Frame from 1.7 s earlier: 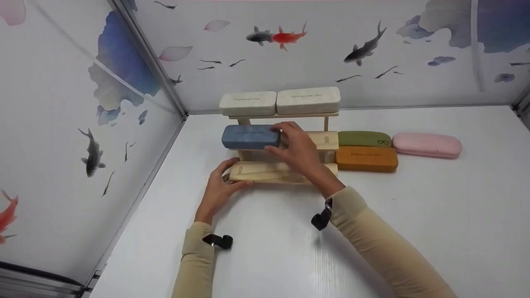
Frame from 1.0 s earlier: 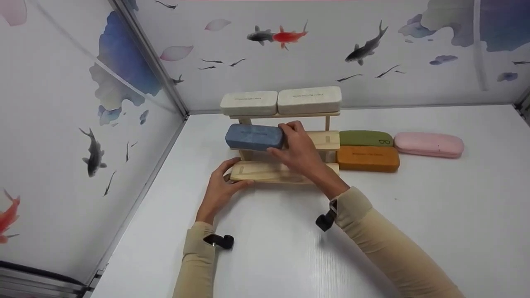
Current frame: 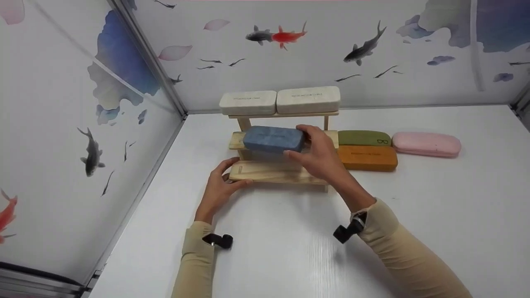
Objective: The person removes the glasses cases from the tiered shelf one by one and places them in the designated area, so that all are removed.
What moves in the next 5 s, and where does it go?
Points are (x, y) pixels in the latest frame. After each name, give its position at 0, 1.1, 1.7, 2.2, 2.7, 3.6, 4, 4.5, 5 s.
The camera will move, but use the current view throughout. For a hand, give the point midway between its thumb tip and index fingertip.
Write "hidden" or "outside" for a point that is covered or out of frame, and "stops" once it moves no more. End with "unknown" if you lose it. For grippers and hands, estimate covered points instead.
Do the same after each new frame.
blue glasses case: (273, 139) (301, 144) (320, 142) (347, 140) (366, 140) (399, 153) (414, 155) (429, 155) (440, 159)
right hand: (295, 142) (323, 148) (344, 145) (371, 142) (392, 143) (425, 153) (438, 155) (453, 156) (463, 159)

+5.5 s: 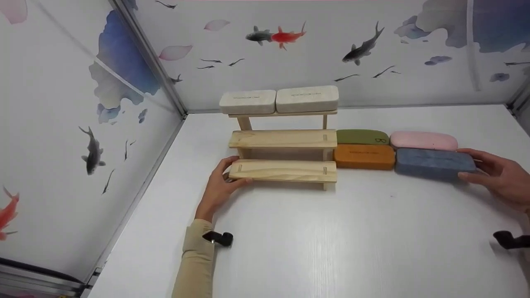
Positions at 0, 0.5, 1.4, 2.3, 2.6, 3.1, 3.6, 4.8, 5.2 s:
right hand: (456, 161) (456, 163) (454, 158) (453, 157) (452, 157) (453, 154) (455, 144) (405, 133) (384, 131)

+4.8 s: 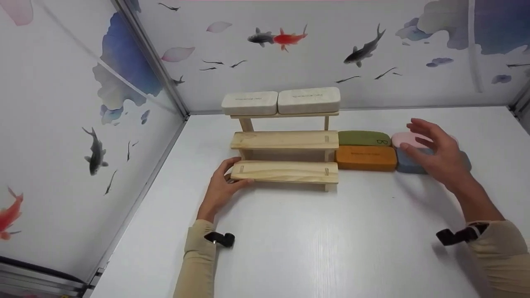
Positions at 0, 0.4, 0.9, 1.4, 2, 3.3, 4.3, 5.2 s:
white glasses case: (309, 100) (309, 100) (309, 100) (309, 100) (309, 100) (309, 101) (312, 102) (325, 106)
right hand: (407, 134) (385, 132) (359, 128) (346, 119) (341, 108) (336, 102) (335, 104) (348, 113)

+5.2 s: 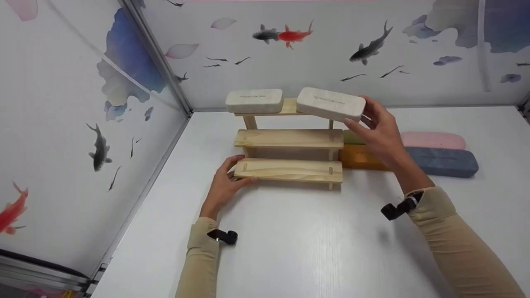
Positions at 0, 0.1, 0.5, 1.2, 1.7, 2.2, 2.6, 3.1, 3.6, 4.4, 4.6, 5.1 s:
white glasses case: (330, 104) (334, 106) (346, 110) (364, 123) (377, 132) (381, 145) (384, 156) (379, 168) (380, 174) (378, 180) stops
right hand: (354, 111) (356, 113) (369, 120) (388, 134) (403, 141) (406, 152) (412, 160) (407, 169) (407, 174) (403, 181) (402, 183) (399, 184)

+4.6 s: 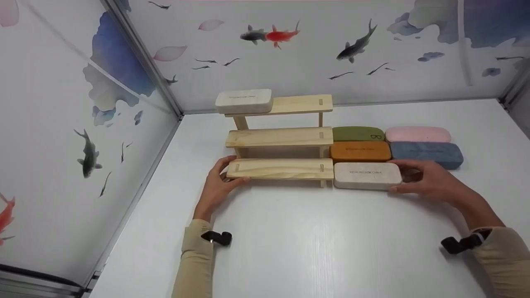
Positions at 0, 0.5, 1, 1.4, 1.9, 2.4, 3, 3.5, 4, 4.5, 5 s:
right hand: (391, 177) (388, 178) (389, 177) (390, 177) (390, 177) (393, 169) (384, 162) (365, 159) (326, 157) (306, 138) (296, 128)

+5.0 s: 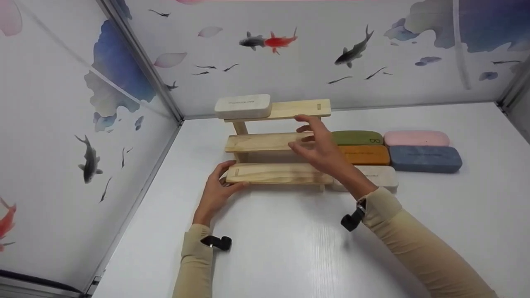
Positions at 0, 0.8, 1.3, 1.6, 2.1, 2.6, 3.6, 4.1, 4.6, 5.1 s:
white glasses case: (243, 107) (243, 107) (243, 107) (243, 107) (243, 107) (243, 107) (243, 107) (243, 108) (244, 107) (254, 106)
right hand: (294, 133) (288, 119) (278, 117) (273, 116) (270, 117) (267, 115) (263, 113) (262, 118) (262, 116) (270, 113)

